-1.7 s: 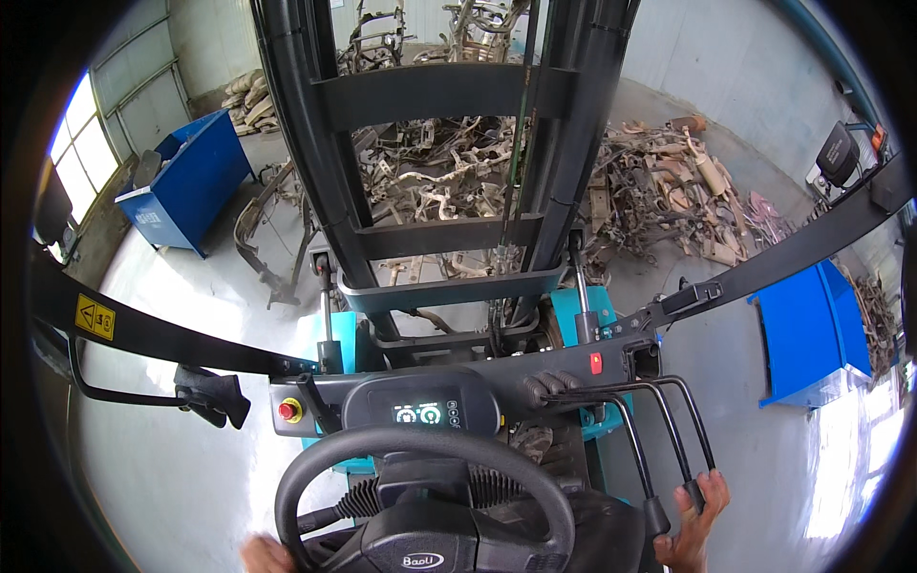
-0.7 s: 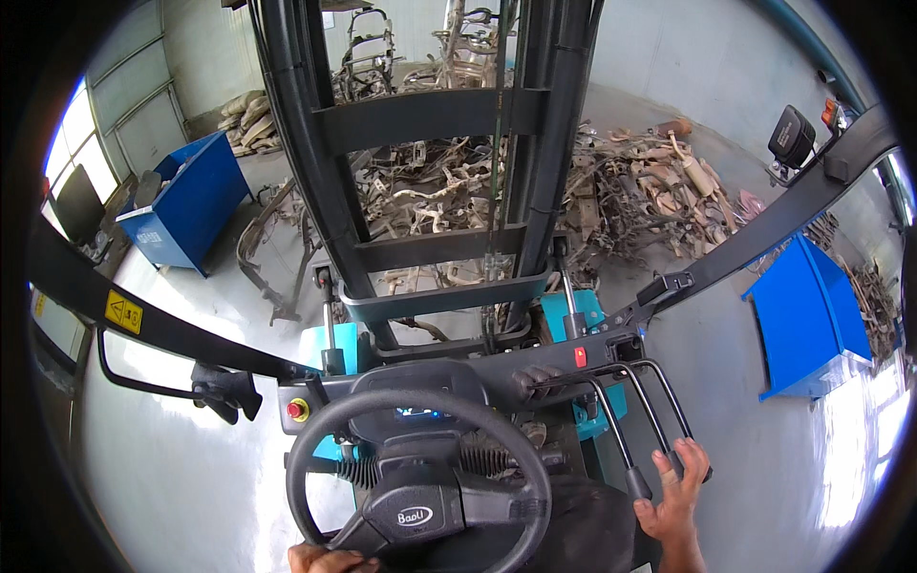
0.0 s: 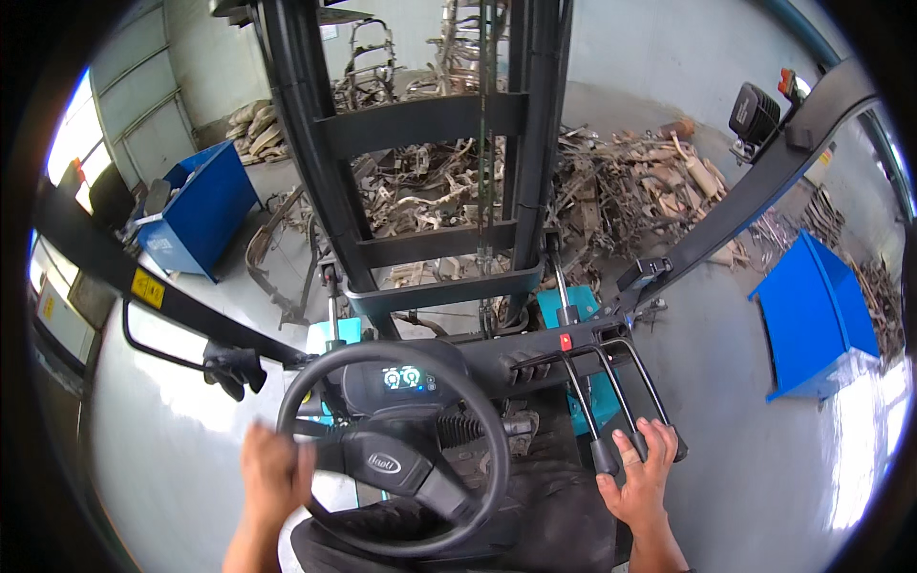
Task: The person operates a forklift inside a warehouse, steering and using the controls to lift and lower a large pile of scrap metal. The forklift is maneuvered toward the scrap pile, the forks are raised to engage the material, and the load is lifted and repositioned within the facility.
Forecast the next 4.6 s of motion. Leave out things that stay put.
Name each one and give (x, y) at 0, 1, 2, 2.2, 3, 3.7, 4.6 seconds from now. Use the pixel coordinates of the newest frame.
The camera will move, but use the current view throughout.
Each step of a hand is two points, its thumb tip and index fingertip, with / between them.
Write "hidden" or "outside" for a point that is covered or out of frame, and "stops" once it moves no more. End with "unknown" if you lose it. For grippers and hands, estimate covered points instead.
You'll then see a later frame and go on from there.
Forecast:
black steering wheel: (393, 451) (393, 449) (392, 437) (387, 443) (393, 430) (389, 440) (400, 436)
left hand: (310, 449)/(300, 464) (324, 484)/(308, 492) (336, 383)/(322, 390) (314, 522)/(314, 508) (412, 557)/(407, 541) (406, 522)/(398, 522) (404, 367)/(395, 362)
right hand: (597, 476)/(620, 436) (595, 476)/(617, 445) (586, 470)/(604, 451) (585, 469)/(602, 451) (588, 467)/(608, 449) stops

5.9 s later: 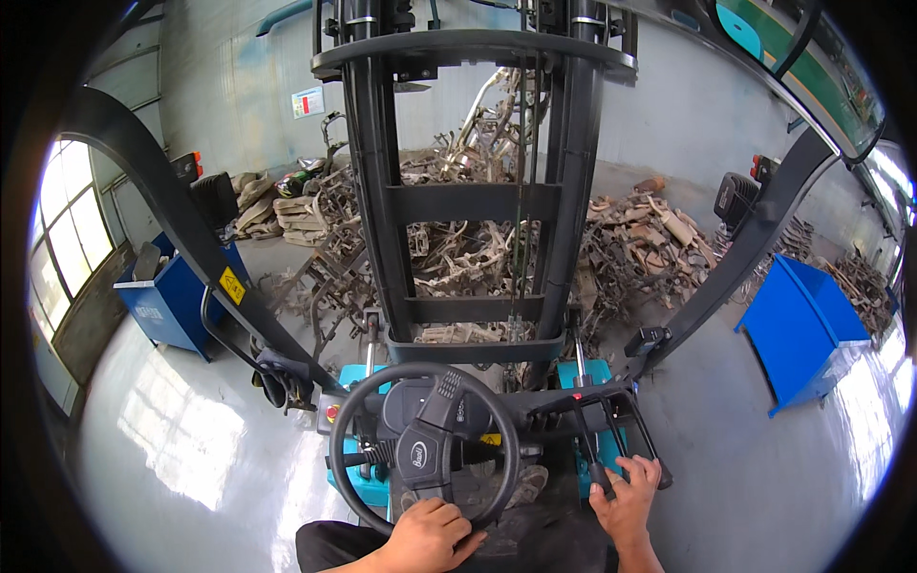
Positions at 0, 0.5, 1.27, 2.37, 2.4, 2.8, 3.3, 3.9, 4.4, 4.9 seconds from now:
black steering wheel: (423, 448) (419, 474) (419, 479) (412, 476) (412, 476) (415, 463) (417, 462) (402, 461) (417, 470) (437, 445)
black lift control lever: (599, 473) (605, 507) (610, 506) (602, 517) (603, 515) (591, 516) (576, 540) (586, 512) (599, 498) (609, 467)
black tilt control lever: (629, 467) (633, 503) (636, 500) (630, 505) (630, 503) (633, 504) (647, 456) stops
left hand: (478, 538)/(459, 538) (429, 561)/(414, 561) (507, 464)/(489, 460) (301, 393)/(320, 387) (300, 393)/(320, 383) (451, 392)/(450, 386) (411, 375)/(408, 375) (438, 552)/(431, 549) (351, 460)/(340, 469) (512, 515)/(494, 518)
right hand: (593, 488)/(609, 475) (592, 518)/(611, 508) (591, 516)/(610, 509) (589, 515)/(607, 507) (589, 515)/(608, 507) (585, 525)/(608, 514) (572, 546)/(591, 537) (579, 525)/(595, 516) (588, 512)/(599, 506) (602, 471)/(613, 463)

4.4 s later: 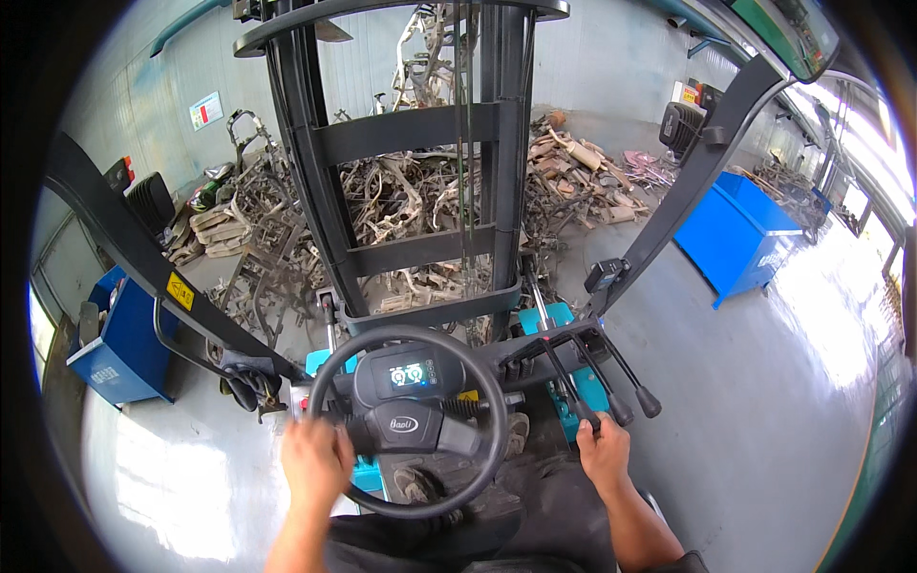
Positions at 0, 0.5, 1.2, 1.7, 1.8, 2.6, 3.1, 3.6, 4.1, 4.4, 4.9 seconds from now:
black steering wheel: (407, 423) (419, 396) (435, 382) (422, 404) (422, 404) (440, 400) (434, 411) (412, 408) (414, 399) (408, 383) (452, 336)
black lift control lever: (586, 414) (583, 374) (595, 359) (593, 358) (592, 357) (589, 373) (600, 378) (590, 399) (594, 399) (595, 382) (595, 382)
left hand: (342, 424)/(334, 436) (511, 438)/(495, 445) (455, 441)/(443, 442) (328, 414)/(330, 406) (316, 425)/(323, 417) (387, 354)/(376, 365) (523, 445)/(513, 446) (484, 485)/(469, 478) (408, 468)/(402, 464) (381, 442)/(378, 438) (347, 393)/(333, 399)
right hand: (581, 423)/(589, 417) (582, 384)/(590, 375) (591, 370)/(598, 362) (591, 370)/(598, 364) (589, 372)/(596, 366) (595, 378)/(597, 375) (601, 385)/(606, 382) (590, 411)/(599, 405) (587, 413)/(596, 406) (638, 455)/(643, 453) (663, 505)/(666, 510)

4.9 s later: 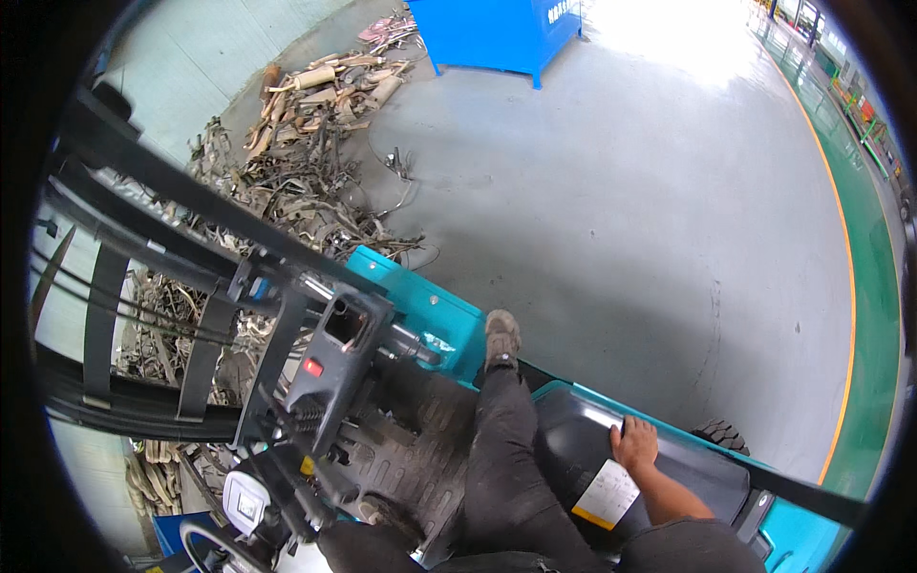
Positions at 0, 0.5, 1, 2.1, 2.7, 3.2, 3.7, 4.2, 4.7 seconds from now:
black steering wheel: (226, 556) hidden hidden outside (258, 567) (276, 546) (265, 564) (278, 569) (294, 572)
black lift control lever: (332, 480) (332, 480) (332, 480) (332, 480) (332, 480) (332, 480) (345, 485) (359, 490) (396, 492)
black tilt control lever: (315, 487) (315, 487) (315, 487) (315, 487) (315, 487) (315, 487) (326, 497) (336, 506) (370, 495)
left hand: outside outside (283, 534)/(286, 546) outside outside outside outside outside outside
right hand: (613, 433)/(625, 426) (612, 443)/(626, 425) (616, 455)/(627, 435) (611, 443)/(624, 428) (562, 470)/(573, 462) (518, 471)/(522, 459) unknown

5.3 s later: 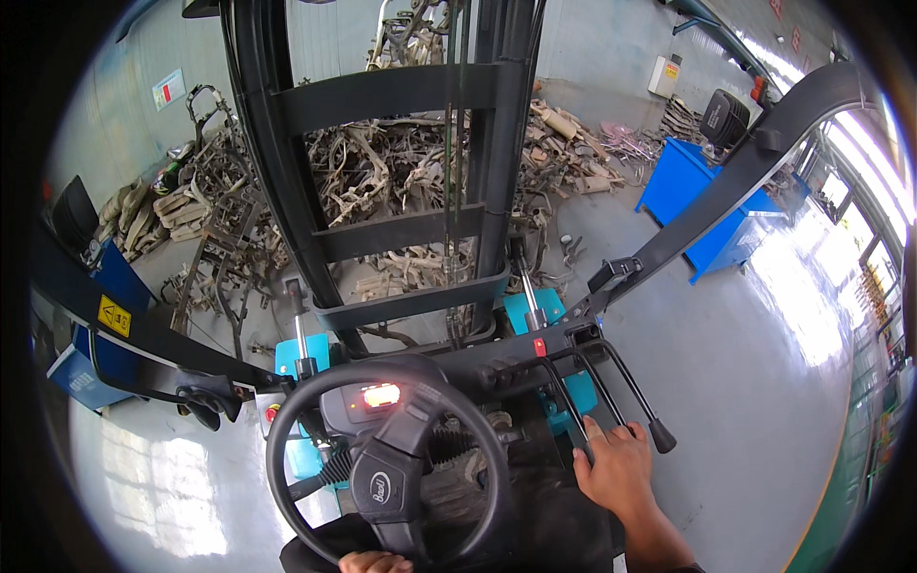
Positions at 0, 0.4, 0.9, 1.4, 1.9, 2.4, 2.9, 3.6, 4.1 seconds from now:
black steering wheel: (387, 473) (384, 467) (384, 467) (384, 467) (384, 461) (380, 465) (368, 508) (357, 532) (365, 493)
black lift control lever: (587, 447) (588, 450) (586, 443) (586, 442) (586, 442) (584, 447) (571, 499) (564, 537) (559, 532)
black tilt control lever: (626, 435) (623, 446) (623, 436) (623, 437) (625, 436) (628, 441) (624, 506) (613, 546) (613, 546)
left hand: outside/(407, 559) (302, 503)/(299, 474) (238, 448)/(234, 419) (255, 462)/(286, 451) outside/(425, 556) (503, 529)/(495, 518) outside outside (264, 498)/(259, 479)
right hand: (579, 453)/(589, 420) (579, 457)/(591, 424) (581, 451)/(592, 419) (579, 451)/(590, 419) (579, 450)/(591, 418) (580, 457)/(592, 425) (565, 528)/(583, 500) (551, 562)/(574, 535) (548, 557)/(570, 531)

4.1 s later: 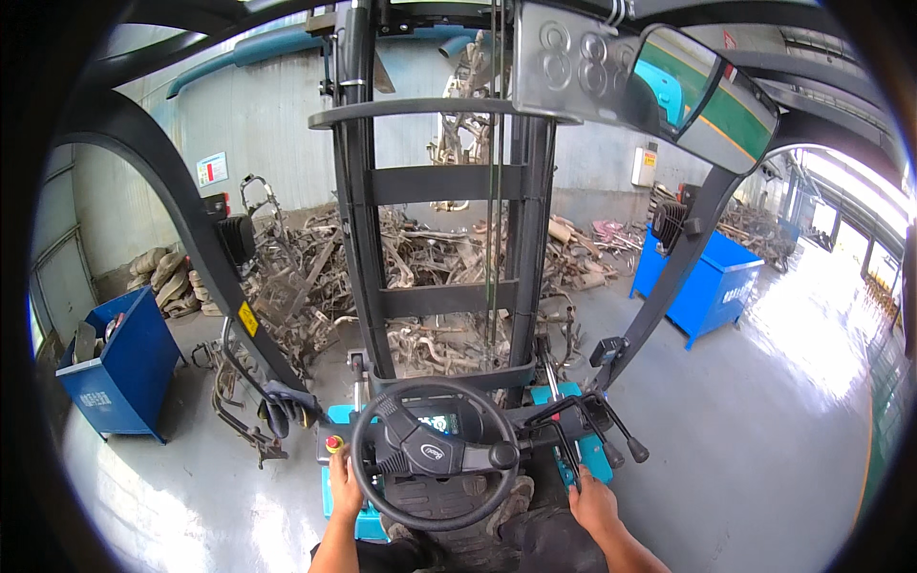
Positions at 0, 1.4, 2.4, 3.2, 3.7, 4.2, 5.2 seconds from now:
black steering wheel: (434, 453) (414, 440) (470, 434) (503, 391) (499, 403) (502, 409) (505, 415)
black lift control lever: (577, 477) hidden (611, 423) (609, 348) (612, 351) (607, 356) (611, 328)
black tilt control lever: (612, 454) hidden (630, 415) (623, 339) (626, 342) (622, 346) (620, 318)
left hand: (352, 459)/(348, 448) (419, 478)/(412, 474) (565, 456)/(556, 459) (512, 392)/(514, 405) (588, 351)/(577, 357) (417, 421)/(406, 413) (519, 333)/(511, 330)
right hand: (572, 487)/(584, 465) (574, 442)/(576, 443) (603, 428)/(616, 418) (605, 359)/(610, 351) (608, 367)/(613, 356) (608, 367)/(613, 360) (604, 363)/(571, 380)

